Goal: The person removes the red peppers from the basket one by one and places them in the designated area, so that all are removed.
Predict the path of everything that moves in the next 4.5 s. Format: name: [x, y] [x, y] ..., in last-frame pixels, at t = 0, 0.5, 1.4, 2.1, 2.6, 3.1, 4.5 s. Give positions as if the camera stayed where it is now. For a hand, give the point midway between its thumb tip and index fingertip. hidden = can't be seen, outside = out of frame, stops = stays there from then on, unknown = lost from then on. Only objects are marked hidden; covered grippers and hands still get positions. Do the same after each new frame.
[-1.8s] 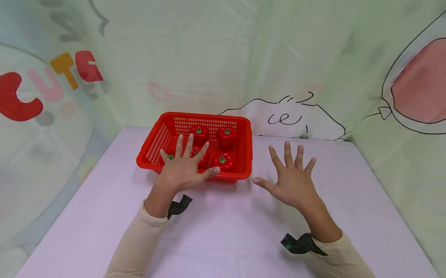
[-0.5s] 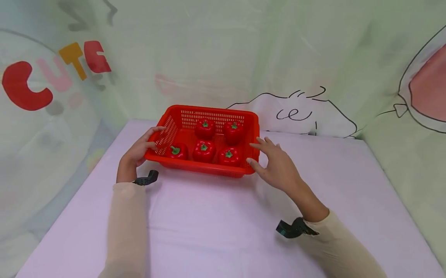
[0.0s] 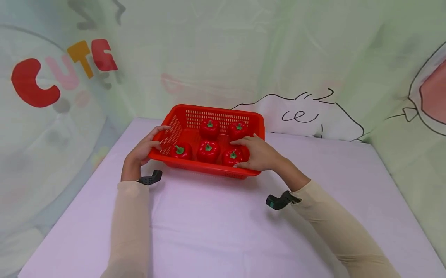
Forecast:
red bell pepper: [233, 158] [235, 157] [235, 149] [242, 143] [252, 138] [259, 134] [269, 127]
right hand: [244, 155] [245, 157] [245, 148] [252, 141] [261, 134] [268, 130] [278, 124]

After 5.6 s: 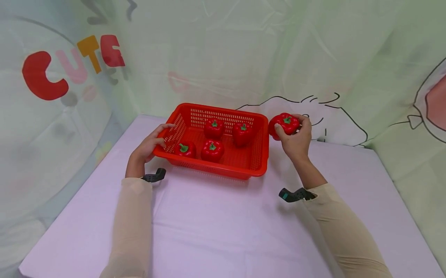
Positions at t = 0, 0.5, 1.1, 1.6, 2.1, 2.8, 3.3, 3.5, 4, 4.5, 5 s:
red bell pepper: [284, 126] [284, 126] [284, 129] [281, 136] stops
right hand: [295, 121] [296, 122] [296, 125] [293, 131] [293, 132] [282, 121] [235, 139] [227, 143] [223, 148] unknown

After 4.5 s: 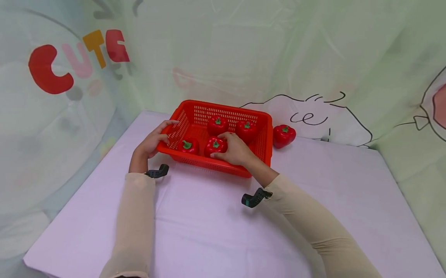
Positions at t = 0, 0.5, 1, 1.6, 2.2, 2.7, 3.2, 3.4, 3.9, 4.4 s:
red bell pepper: [216, 147] [217, 146] [219, 145] [221, 143] [226, 140] [228, 139] [228, 136] [229, 136] [233, 134] [256, 123]

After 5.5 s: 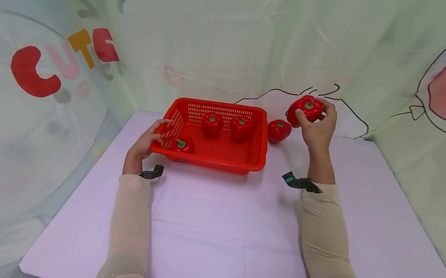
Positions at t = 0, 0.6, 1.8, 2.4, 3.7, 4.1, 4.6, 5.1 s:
red bell pepper: [305, 110] [315, 121] [310, 133] stops
right hand: [319, 104] [331, 115] [324, 128] [329, 121] [194, 142] [193, 144] [194, 143] [196, 137]

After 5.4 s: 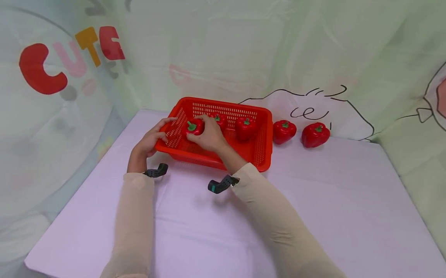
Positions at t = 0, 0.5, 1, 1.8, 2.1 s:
red bell pepper: [194, 129] [198, 125] [215, 131] [249, 116] [268, 112]
right hand: [202, 128] [208, 121] [225, 128] [260, 112] [278, 107]

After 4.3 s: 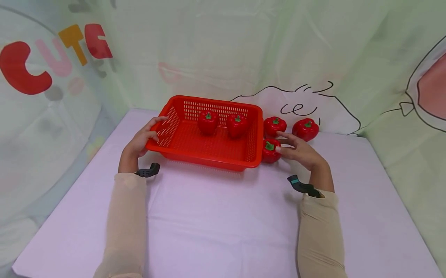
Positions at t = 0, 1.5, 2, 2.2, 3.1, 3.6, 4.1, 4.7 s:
red bell pepper: [237, 126] [235, 125] [234, 123] [235, 118] [255, 123] [289, 118] [306, 141] [303, 149]
right hand: [286, 141] [246, 122] [246, 119] [247, 117] [269, 115] [301, 113] [319, 134] [314, 143]

